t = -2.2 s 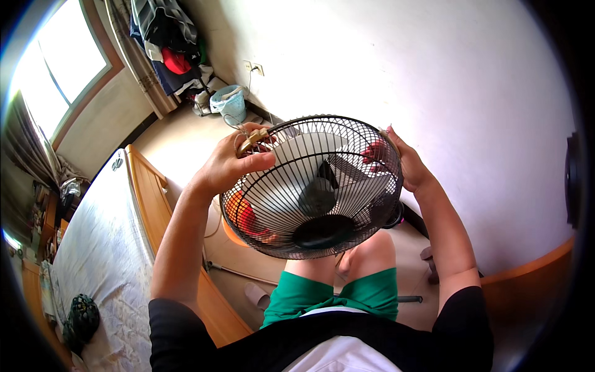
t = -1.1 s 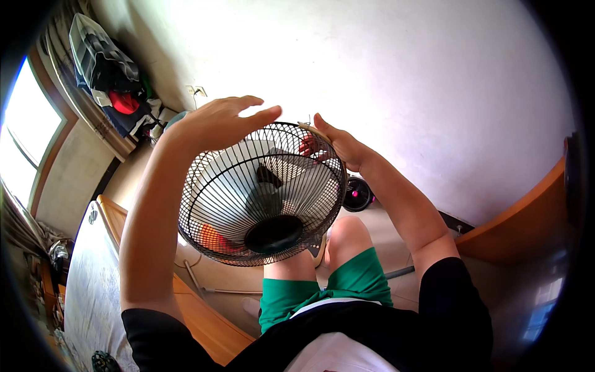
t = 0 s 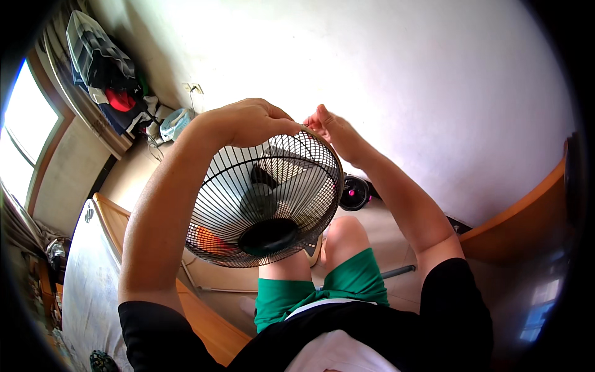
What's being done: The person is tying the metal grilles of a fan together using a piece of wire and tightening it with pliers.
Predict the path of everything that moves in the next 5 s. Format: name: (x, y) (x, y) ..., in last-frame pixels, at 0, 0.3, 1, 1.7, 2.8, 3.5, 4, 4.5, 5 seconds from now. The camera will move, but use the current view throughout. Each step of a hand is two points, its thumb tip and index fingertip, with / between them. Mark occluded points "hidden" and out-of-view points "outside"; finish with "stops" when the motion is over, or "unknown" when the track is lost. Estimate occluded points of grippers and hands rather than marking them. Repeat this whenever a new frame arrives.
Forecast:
left hand: (299, 126)/(287, 127) (296, 127)/(286, 127) (300, 127)/(290, 125) (299, 125)/(287, 125) (299, 125)/(289, 125) (291, 128)/(280, 129) (278, 117)/(263, 117) (295, 137)/(268, 128) (292, 133)/(278, 126)
right hand: (321, 103)/(303, 130) (307, 128)/(309, 125) (315, 124)/(320, 121) (310, 124)/(322, 126) (338, 132)/(341, 124) (316, 118)/(292, 148) (321, 115)/(297, 146) (319, 111)/(297, 145) (334, 112)/(302, 143)

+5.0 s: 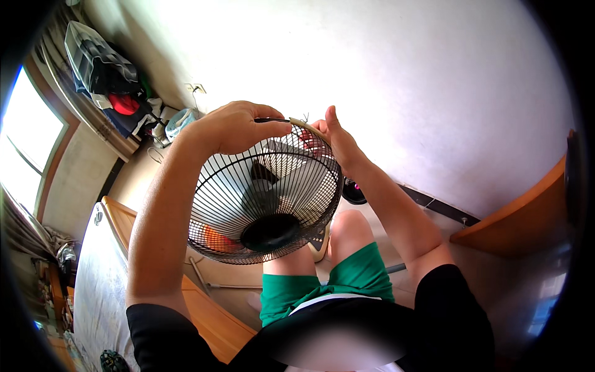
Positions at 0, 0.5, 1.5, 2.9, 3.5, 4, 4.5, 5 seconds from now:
electric fan with black wire grille: (263, 190) (263, 188) (265, 189) (258, 191) (242, 193) (242, 195) (235, 199) (230, 199)
long thin piece of wire: (156, 155) (156, 155) (156, 155) (156, 155) (156, 155) (156, 155) (171, 158) (174, 146)
left hand: (288, 128)/(275, 121) (286, 125)/(273, 121) (269, 123)/(268, 120) (292, 125)/(279, 123) (159, 103)/(164, 73) (185, 188)/(193, 165) (181, 190)/(184, 159) (180, 156)/(183, 152)
right hand: (332, 105)/(301, 137) (311, 177)/(317, 133) (346, 211)/(365, 191) (252, 187)/(270, 100) (250, 176)/(276, 91) (225, 148)/(225, 96) (170, 145)/(169, 145) (157, 134)/(166, 133)

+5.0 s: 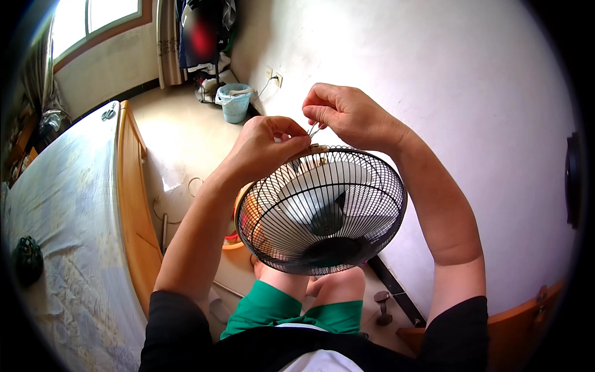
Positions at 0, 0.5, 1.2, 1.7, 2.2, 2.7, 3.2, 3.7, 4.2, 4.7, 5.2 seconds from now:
long thin piece of wire: (312, 131) (312, 127) (312, 128) (304, 131) (306, 134) (281, 124) (291, 136) (314, 126) (304, 135) (306, 145) (310, 146)
left hand: (306, 143)/(303, 139) (302, 138)/(298, 138) (302, 135)/(298, 133) (301, 133)/(299, 134) (297, 132)/(298, 136) (248, 91)/(256, 93) (271, 48)/(280, 52) (300, 142)/(300, 139) (301, 132)/(303, 137) (300, 147)/(299, 138) (301, 142)/(303, 138)
right hand: (309, 109)/(311, 114) (315, 134)/(316, 136) (318, 119)/(316, 122) (309, 130)/(303, 123) (323, 118)/(315, 133) (317, 123)/(310, 130) (303, 140)/(300, 139) (316, 117)/(314, 123) (314, 134)/(316, 135) (319, 143)/(320, 145) (318, 143)/(314, 146)

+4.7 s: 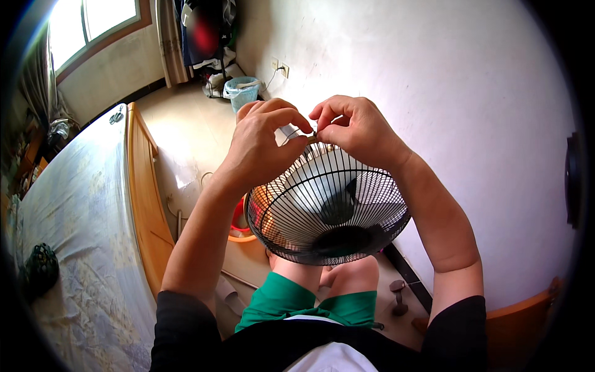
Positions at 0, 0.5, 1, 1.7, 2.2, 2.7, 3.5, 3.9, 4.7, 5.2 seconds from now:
right hand: (323, 132)/(323, 134) (321, 132)/(317, 135) (325, 122)/(324, 127) (319, 130)/(321, 132) (320, 135)/(324, 134) (319, 130)/(315, 130) (319, 139)/(318, 131) (321, 132)/(321, 130) (314, 134)/(310, 132) (320, 133)/(321, 138)

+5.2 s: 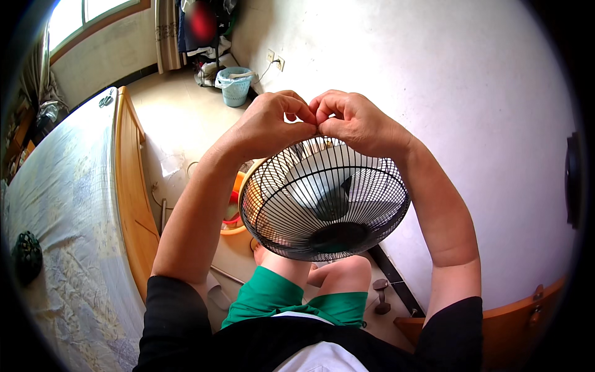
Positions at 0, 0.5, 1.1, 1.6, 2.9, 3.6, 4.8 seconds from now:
long thin piece of wire: (318, 130) (321, 125) (325, 127) (322, 125) (322, 117) (320, 118) (321, 126)
right hand: (323, 127)/(324, 131) (330, 116)/(325, 113) (340, 135)/(344, 133) (332, 120)/(330, 123) (331, 106)/(324, 116) (325, 106)/(322, 110) (331, 137)/(332, 132)

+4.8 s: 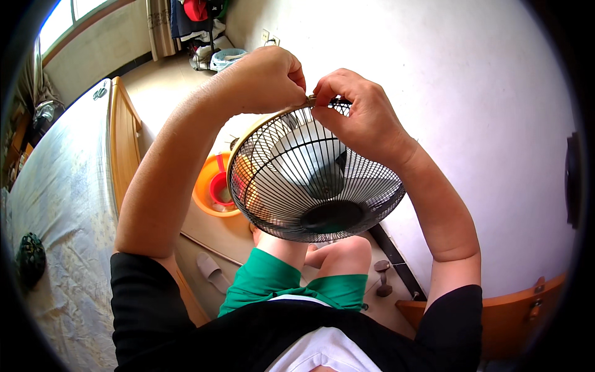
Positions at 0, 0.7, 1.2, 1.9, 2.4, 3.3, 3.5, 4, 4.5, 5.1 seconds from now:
electric fan with black wire grille: (317, 172) (319, 170) (319, 171) (315, 172) (314, 174) (311, 174) (310, 173) (320, 172) (349, 175) (337, 179)
left hand: (299, 100)/(291, 93) (291, 101)/(286, 101) (294, 99)/(290, 96) (299, 101)/(294, 97) (302, 96)/(303, 99) (301, 98)/(295, 93) (297, 91)/(295, 96) (292, 100)/(290, 92) (360, 92)/(354, 75) (400, 138)/(387, 129)
right hand: (320, 109)/(321, 103) (321, 109)/(326, 108) (312, 91)/(311, 92) (308, 93)/(310, 96) (311, 93)/(317, 96) (312, 94)/(306, 97) (313, 93)/(307, 96) (317, 70)/(312, 65) (446, 239)/(454, 238) (503, 311)/(527, 300)

